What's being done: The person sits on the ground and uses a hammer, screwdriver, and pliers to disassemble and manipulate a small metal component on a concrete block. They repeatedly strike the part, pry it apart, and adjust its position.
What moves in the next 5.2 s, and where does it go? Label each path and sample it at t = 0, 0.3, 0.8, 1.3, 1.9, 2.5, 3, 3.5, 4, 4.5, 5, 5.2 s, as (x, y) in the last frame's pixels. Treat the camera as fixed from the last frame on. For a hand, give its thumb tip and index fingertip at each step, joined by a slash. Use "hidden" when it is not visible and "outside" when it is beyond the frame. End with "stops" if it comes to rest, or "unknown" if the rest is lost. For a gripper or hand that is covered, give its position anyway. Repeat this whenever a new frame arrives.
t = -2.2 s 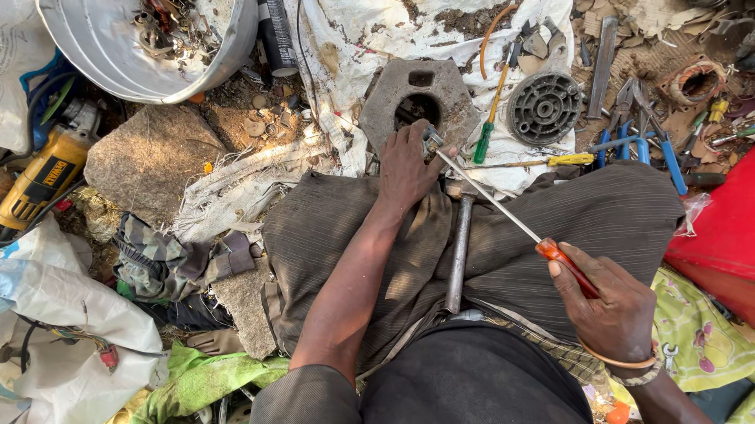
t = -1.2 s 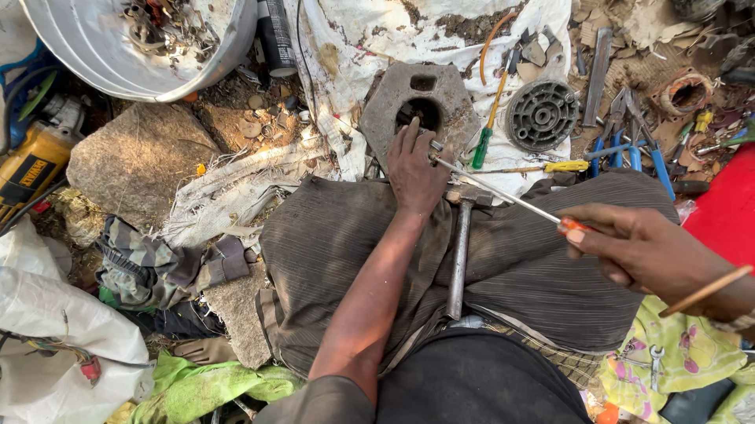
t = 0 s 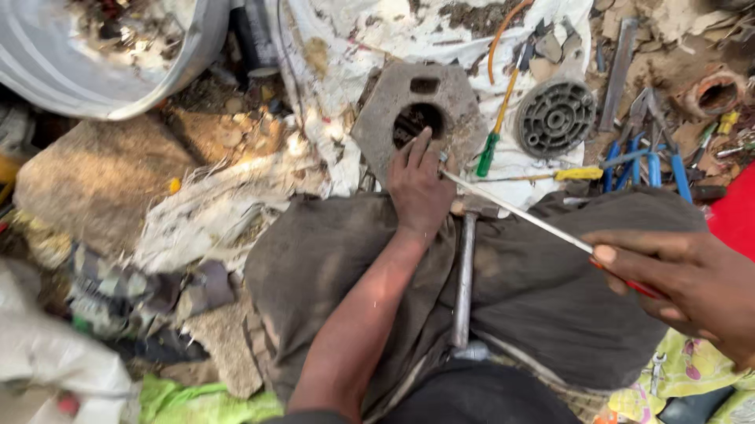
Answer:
long red-handled screwdriver: (549, 228) (543, 220) (564, 229) (658, 114) (670, 98) stops
small gray metal valve component: (441, 160) (437, 162) (445, 157) (437, 182) (480, 218) (490, 225) (480, 254) (482, 221) (498, 210) (481, 224) (467, 202) (462, 173)
left hand: (448, 161)/(438, 146) (450, 163)/(439, 144) (452, 155)/(438, 140) (433, 200)/(443, 139) (501, 248)/(463, 185) (468, 205)/(485, 237) (463, 205)/(498, 230) (446, 192)/(493, 211) (469, 205)/(480, 227) (461, 198)/(481, 202) (470, 228)/(479, 172) (464, 200)/(468, 162)
right hand: (611, 260)/(605, 252) (606, 258)/(595, 246) (599, 266)/(596, 224) (689, 177)/(704, 160) (518, 244)/(518, 197) (525, 221)/(507, 212) (517, 281)/(519, 261) (482, 297)/(516, 227) (513, 252)/(520, 212) (476, 258)/(500, 228) (466, 215)/(473, 191) (471, 212)/(478, 185)

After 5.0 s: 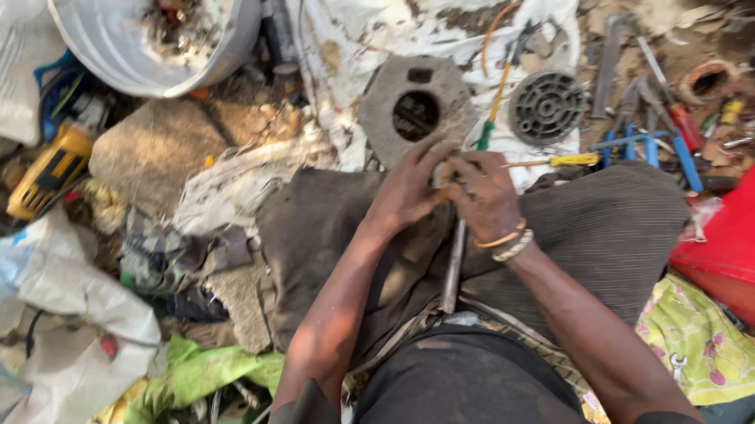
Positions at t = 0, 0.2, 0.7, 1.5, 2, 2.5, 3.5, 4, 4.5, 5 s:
small gray metal valve component: (445, 172) (440, 144) (440, 146) (435, 144) (432, 142) (442, 147) (428, 141) (427, 137) (431, 138) (438, 143)
blue-handled pliers: (622, 124) (622, 124) (622, 124) (622, 124) (622, 124) (634, 117) (474, 185) (472, 174) (477, 174) (508, 172)
left hand: (448, 199)/(454, 141) (445, 173)/(446, 133) (453, 166)/(436, 137) (452, 163)/(432, 123) (447, 163)/(428, 123) (457, 168)/(439, 114) (439, 150)/(412, 115) (438, 147)/(408, 110) (437, 144)/(410, 110) (432, 152)/(426, 113)
right hand: (445, 186)/(450, 161) (449, 182)/(454, 155) (586, 125)/(589, 119) (653, 116)/(663, 123) (637, 155)/(652, 125) (617, 127)/(662, 91) (469, 187)/(461, 178) (470, 188)/(486, 160) (482, 191)/(489, 153) (516, 188)/(514, 155)

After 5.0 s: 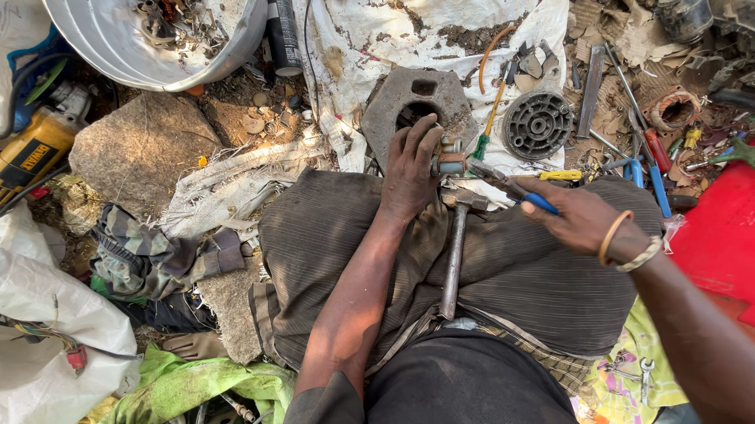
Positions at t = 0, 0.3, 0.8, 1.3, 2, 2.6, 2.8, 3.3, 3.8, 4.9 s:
blue-handled pliers: (519, 192) (526, 189) (530, 187) (530, 190) (527, 182) (526, 193) (533, 192) (538, 189) (539, 189) (511, 179)
left hand: (439, 167)/(441, 129) (431, 170)/(448, 130) (433, 171)/(452, 134) (437, 163)/(460, 137) (441, 172)/(457, 144) (440, 171)/(458, 145) (443, 172)/(458, 146) (450, 168)/(461, 145) (452, 168)/(462, 146) (455, 175)/(456, 144)
right hand: (521, 207)/(517, 175) (533, 208)/(518, 182) (530, 207)/(516, 179) (526, 214)/(513, 189) (520, 200)/(524, 176) (524, 210)/(522, 186) (526, 209)/(524, 184) (528, 198)/(524, 187) (531, 203)/(546, 203) (509, 191)/(517, 178)

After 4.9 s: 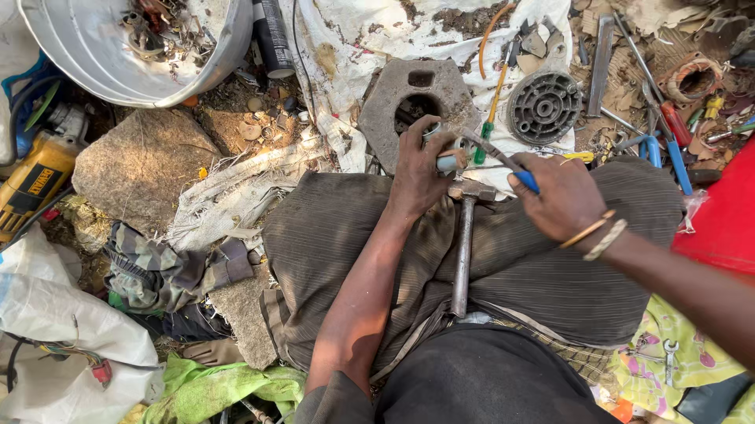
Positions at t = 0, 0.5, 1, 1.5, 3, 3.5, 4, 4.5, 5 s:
small gray metal valve component: (446, 150) (433, 143) (433, 143) (432, 138) (443, 143) (433, 140) (433, 145) (439, 154) (436, 148)
blue-handled pliers: (512, 167) (486, 180) (489, 183) (489, 181) (487, 200) (483, 180) (487, 190) (500, 195) (498, 191)
left hand: (455, 166)/(453, 135) (445, 155)/(436, 126) (447, 150)/(433, 122) (434, 150)/(429, 119) (457, 153)/(440, 123) (449, 147)/(433, 122) (457, 146)/(438, 128) (460, 156)/(442, 138) (455, 150)/(437, 131)
right hand: (511, 179)/(519, 164) (492, 199)/(493, 160) (492, 198)/(495, 163) (492, 197)/(494, 160) (478, 211)/(471, 186) (490, 205)/(490, 158) (477, 210)/(489, 168) (507, 216)/(496, 185) (500, 201)/(498, 166)

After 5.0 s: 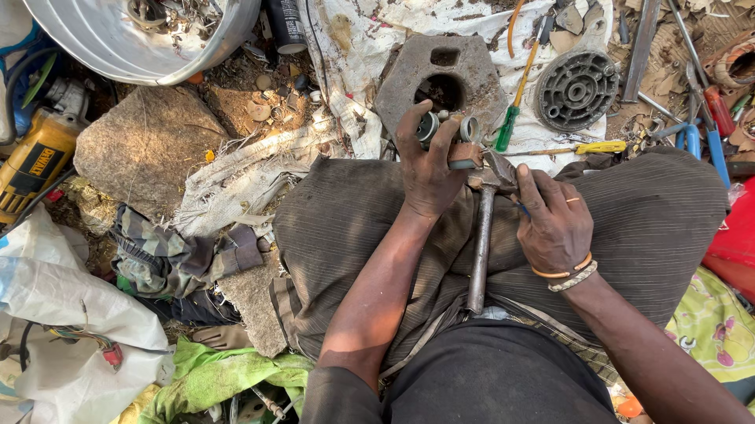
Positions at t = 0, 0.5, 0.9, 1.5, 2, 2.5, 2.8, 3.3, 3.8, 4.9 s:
small gray metal valve component: (454, 140) (456, 138) (457, 131) (473, 138) (477, 142) (477, 148) (476, 147) (469, 142) (472, 146) (440, 136)
blue-handled pliers: (519, 188) (531, 180) (528, 193) (570, 209) (573, 193) (561, 202) (556, 203) (552, 185) (531, 189) (507, 170)
left hand: (474, 143)/(457, 122) (474, 141)/(459, 118) (486, 140)/(466, 115) (495, 149)/(490, 124) (492, 152)/(490, 127) (482, 151)/(487, 132) (481, 153)/(485, 133) (473, 153)/(478, 130) (489, 165)/(479, 124) (464, 146)/(425, 113)
right hand: (520, 198)/(521, 163) (546, 197)/(523, 167) (521, 213)/(519, 195) (573, 224)/(565, 225) (564, 215)/(604, 230) (552, 222)/(586, 231) (546, 225)/(576, 228) (571, 204)/(570, 189) (521, 190)/(517, 199) (495, 180)/(518, 148)

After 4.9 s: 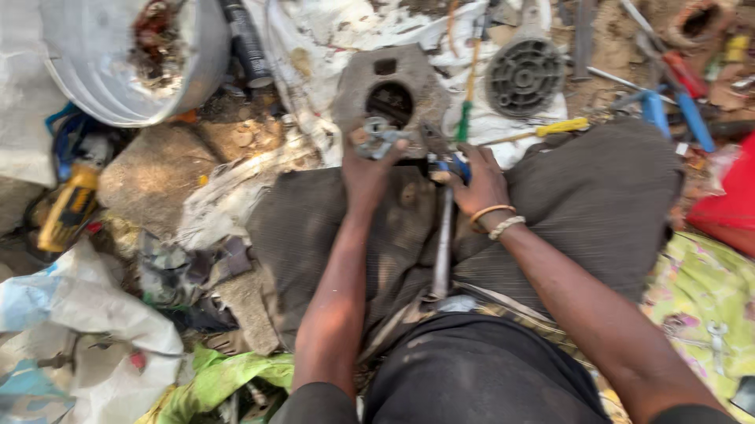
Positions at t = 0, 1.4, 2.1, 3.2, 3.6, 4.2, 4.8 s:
small gray metal valve component: (380, 139) (398, 141) (395, 129) (389, 124) (400, 133) stops
blue-handled pliers: (448, 161) (435, 172) stops
blue T-handle socket wrench: (656, 113) outside (530, 62) (516, 63) (476, 91) (654, 53) (610, 79)
left hand: (402, 144)/(365, 120) (417, 150)/(393, 124) (416, 135)/(391, 114) (406, 130)/(381, 110) (418, 146)/(393, 115) stops
right hand: (441, 173)/(458, 140) outside outside outside (563, 31)/outside outside (470, 137)/(475, 116)

